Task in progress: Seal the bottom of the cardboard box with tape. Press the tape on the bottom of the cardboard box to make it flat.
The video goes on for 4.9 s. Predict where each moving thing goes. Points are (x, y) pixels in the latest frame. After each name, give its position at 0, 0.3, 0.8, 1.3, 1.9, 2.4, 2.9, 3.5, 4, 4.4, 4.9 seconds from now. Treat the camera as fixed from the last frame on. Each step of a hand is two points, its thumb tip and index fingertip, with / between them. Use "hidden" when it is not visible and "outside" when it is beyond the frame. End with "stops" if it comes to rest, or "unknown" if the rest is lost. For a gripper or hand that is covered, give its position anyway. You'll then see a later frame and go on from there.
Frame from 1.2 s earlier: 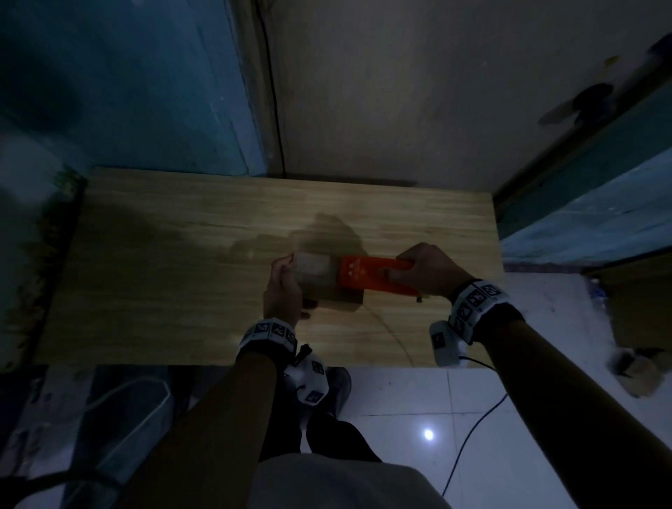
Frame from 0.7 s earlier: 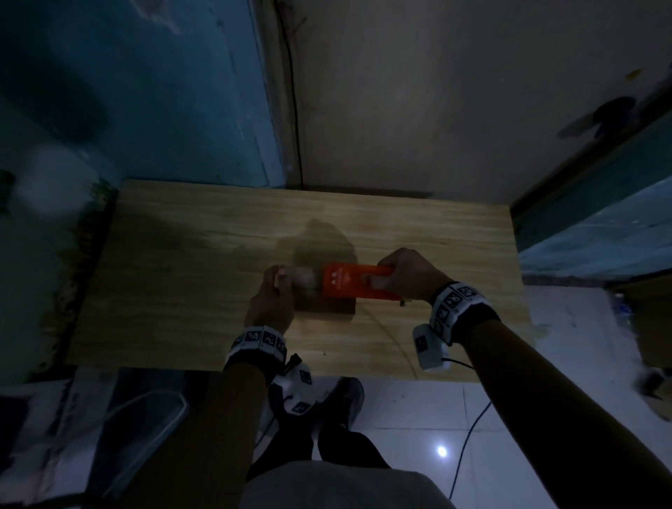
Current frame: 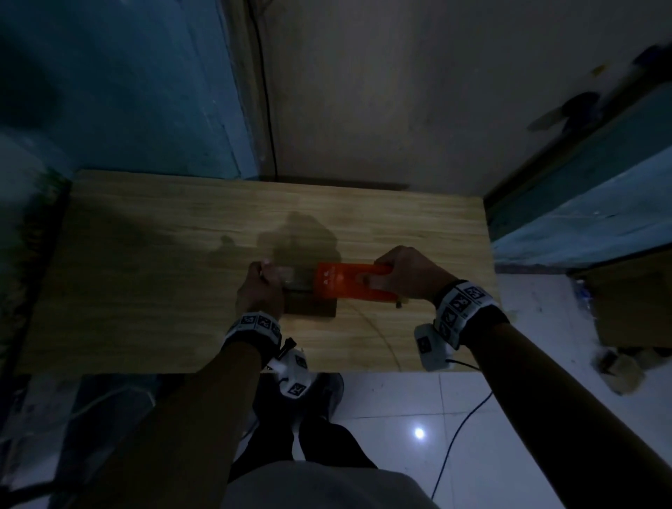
orange tape dispenser with tape roll: (358, 282) (372, 288) (401, 296) (402, 292) (398, 299) (375, 296) (363, 293) (351, 293) (351, 296) (350, 294) (363, 315)
right hand: (357, 274)/(376, 288) (371, 281)/(388, 294) (401, 290)/(416, 300) (391, 281)/(420, 298) (385, 292)/(414, 304) (363, 289)/(394, 295) (355, 280)/(380, 285) (354, 277)/(369, 282) (360, 276)/(373, 293) (357, 277)/(369, 283) (360, 303)/(384, 315)

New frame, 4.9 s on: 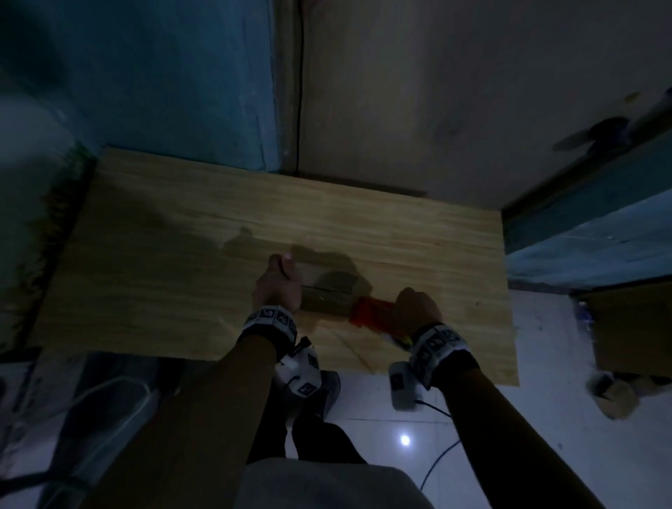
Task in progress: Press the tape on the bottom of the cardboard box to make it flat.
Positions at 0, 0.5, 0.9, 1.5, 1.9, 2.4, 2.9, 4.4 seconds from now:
small brown cardboard box: (326, 290) (326, 289) (325, 291) (316, 285) (320, 289) (321, 289) (322, 289) (312, 291)
orange tape dispenser with tape roll: (380, 317) (402, 279) (395, 277) (399, 286) stops
left hand: (287, 252)/(288, 260) (287, 254)/(287, 257) (286, 253)/(286, 256) (283, 254)/(283, 260) (283, 255)/(283, 259) (290, 265)/(290, 263) (284, 259)/(292, 255) (283, 279)/(276, 267)
right hand: (378, 305)/(402, 319) (395, 303)/(400, 289) (385, 282)/(403, 276) (303, 276)/(328, 254) (328, 274)/(348, 253) (356, 272)/(352, 257) (363, 265)/(347, 256) (338, 281)/(336, 273)

